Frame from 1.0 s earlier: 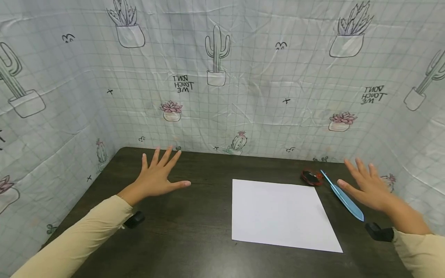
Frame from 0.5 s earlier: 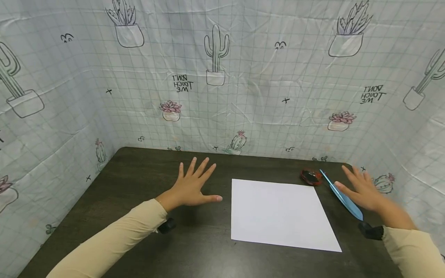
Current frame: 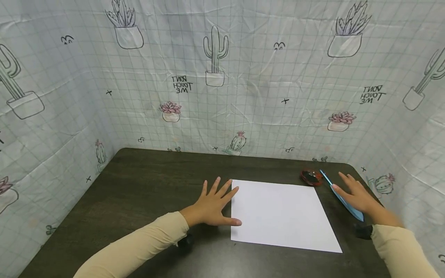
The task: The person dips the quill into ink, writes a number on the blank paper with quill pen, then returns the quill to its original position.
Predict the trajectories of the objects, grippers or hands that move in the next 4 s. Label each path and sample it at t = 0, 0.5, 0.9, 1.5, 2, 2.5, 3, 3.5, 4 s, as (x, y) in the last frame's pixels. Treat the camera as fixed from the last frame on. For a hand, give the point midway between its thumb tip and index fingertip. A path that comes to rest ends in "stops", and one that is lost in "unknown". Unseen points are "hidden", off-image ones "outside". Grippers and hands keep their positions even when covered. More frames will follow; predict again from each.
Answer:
blue feather quill pen: (341, 198) (341, 198) (341, 198) (337, 187) (338, 189) (340, 196) (338, 196) (333, 194) (325, 190)
left hand: (247, 203) (251, 219) unknown
right hand: (342, 177) (334, 181) (334, 181) (336, 182) (338, 184) (340, 183) (339, 180) (337, 171) (334, 169)

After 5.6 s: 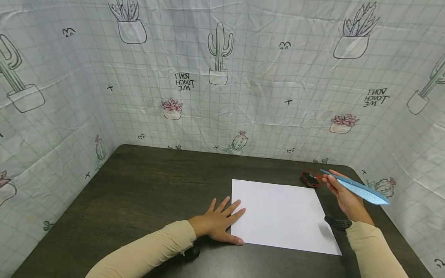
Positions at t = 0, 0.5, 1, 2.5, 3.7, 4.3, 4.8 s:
blue feather quill pen: (355, 188) (358, 188) (361, 185) (340, 173) (336, 172) stops
right hand: (334, 174) (333, 175) (331, 174) (323, 177) stops

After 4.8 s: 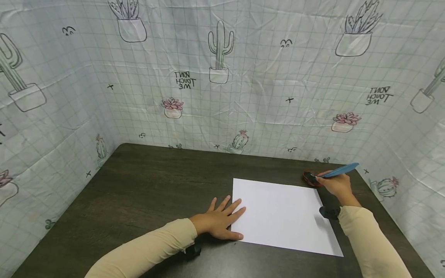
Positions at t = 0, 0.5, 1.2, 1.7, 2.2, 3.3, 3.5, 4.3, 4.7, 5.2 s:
blue feather quill pen: (337, 171) (338, 173) (330, 180) (315, 190) (311, 193) (309, 195) (307, 196) (307, 205) (312, 211) (319, 213)
right hand: (324, 177) (325, 176) (310, 181) (296, 192) (294, 193) (292, 195) (290, 197) (287, 207) (290, 214) (296, 216)

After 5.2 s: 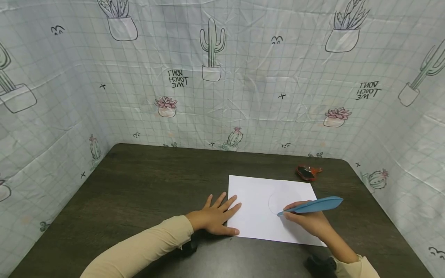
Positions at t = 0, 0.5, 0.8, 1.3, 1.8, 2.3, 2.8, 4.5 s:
blue feather quill pen: (311, 206) (317, 205) (315, 201) (308, 200) (304, 203) (302, 205) (302, 204) (354, 189)
right hand: (290, 210) (296, 207) (294, 203) (287, 201) (283, 203) (282, 205) (282, 205) (333, 180)

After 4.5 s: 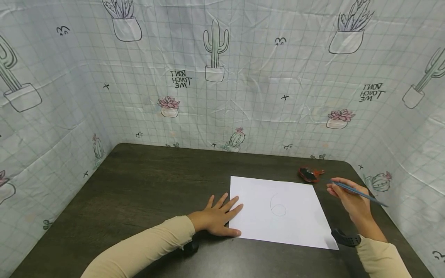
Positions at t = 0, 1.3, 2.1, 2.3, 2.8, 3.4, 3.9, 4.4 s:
blue feather quill pen: (357, 192) (333, 200) (340, 195) (341, 192) (339, 191) (336, 191) stops
right hand: (336, 182) (344, 179) (341, 173) (340, 174) (337, 175) stops

